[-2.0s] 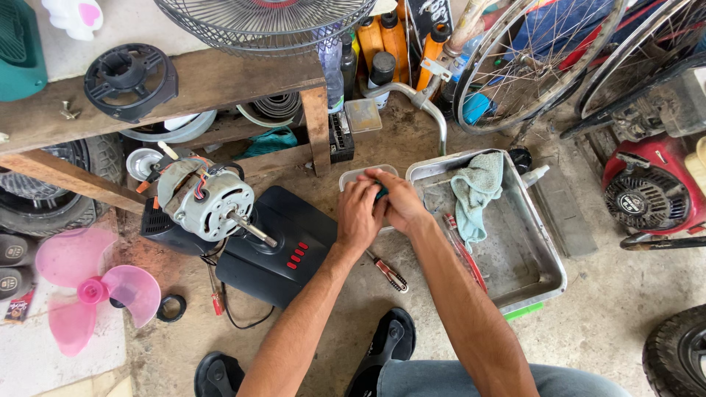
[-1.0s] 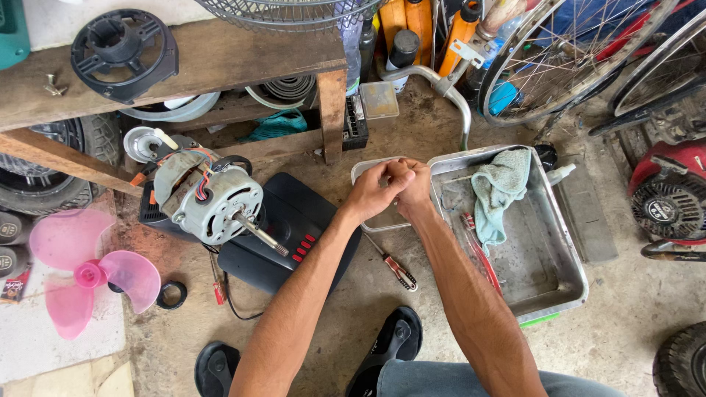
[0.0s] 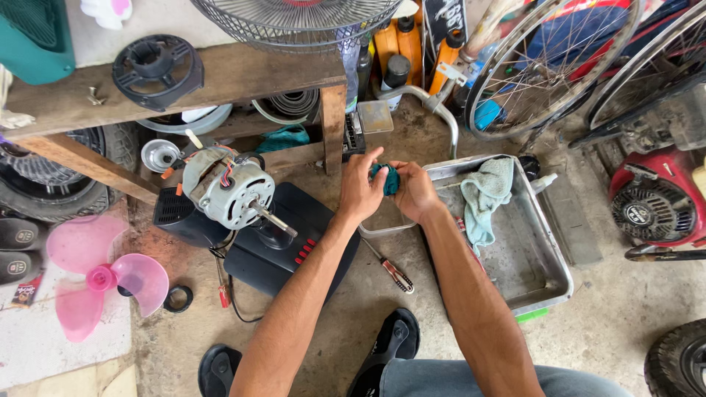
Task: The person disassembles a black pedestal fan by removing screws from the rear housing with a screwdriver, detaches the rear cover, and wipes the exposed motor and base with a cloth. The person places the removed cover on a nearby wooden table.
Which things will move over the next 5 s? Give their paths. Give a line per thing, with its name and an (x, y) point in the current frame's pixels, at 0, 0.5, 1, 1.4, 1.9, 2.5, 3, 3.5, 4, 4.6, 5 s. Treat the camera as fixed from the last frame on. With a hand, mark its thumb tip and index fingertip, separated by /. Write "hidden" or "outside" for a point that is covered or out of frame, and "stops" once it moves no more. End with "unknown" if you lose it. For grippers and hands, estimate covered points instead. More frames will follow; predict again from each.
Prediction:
dark teal cloth: (386, 179) (411, 184) (403, 181) (416, 179) (398, 179) (381, 179) (366, 168) (300, 213) (242, 238) (258, 227) (240, 210)
left hand: (387, 170)/(380, 148) (404, 177)/(403, 172) (393, 179)/(385, 166) (384, 151)/(374, 147) (413, 190)/(399, 170) (397, 188)/(370, 161) (366, 239)/(351, 215) (275, 238)/(266, 223) (235, 236)/(225, 224) (265, 229)/(261, 225) (260, 218)/(239, 202)
right hand: (399, 166)/(388, 162) (406, 154)/(392, 161) (390, 161)/(380, 155) (440, 128)/(424, 171) (383, 168)/(393, 182) (384, 181)/(389, 170) (377, 161)/(373, 155) (315, 198)/(315, 193) (284, 225)/(289, 218) (288, 219)/(286, 198) (285, 216)/(283, 193)

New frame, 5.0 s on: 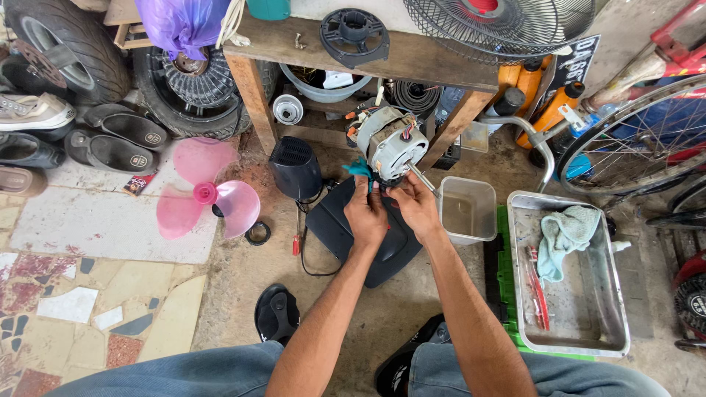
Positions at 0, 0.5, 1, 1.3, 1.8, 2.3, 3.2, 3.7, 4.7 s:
dark teal cloth: (360, 172) (354, 206) (333, 207) (344, 221) (398, 254) (400, 231) (389, 245) (388, 261) hidden
left hand: (374, 184)/(361, 166) (364, 217)/(361, 211) (334, 212)/(328, 202) (343, 229)/(340, 218) (398, 265)/(392, 264) (369, 268)/(359, 232) (363, 272)/(358, 237) stops
right hand: (391, 190)/(393, 171) (394, 198)/(393, 185) (383, 216)/(382, 219) (382, 221)/(381, 224) (406, 242)/(406, 246) (402, 231)/(406, 222) (388, 246)/(394, 223) (394, 266)/(387, 252) (401, 224)/(400, 207)

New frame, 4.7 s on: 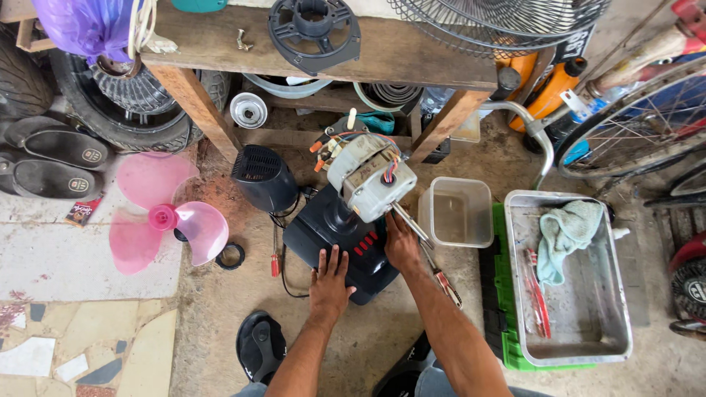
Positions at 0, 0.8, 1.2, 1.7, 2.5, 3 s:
dark teal cloth: hidden (400, 250) (372, 224) (325, 230) (379, 272) (385, 243)
left hand: (354, 290)/(345, 252) (353, 288)/(345, 250) (354, 289)/(345, 250) (324, 278)/(312, 247) (317, 279)/(311, 246) (322, 285)/(307, 246)
right hand: (390, 231)/(388, 212) (402, 254)/(402, 245) (376, 228)/(375, 218) (331, 255)/(318, 232) (376, 289)/(353, 271) (395, 252)/(387, 232)

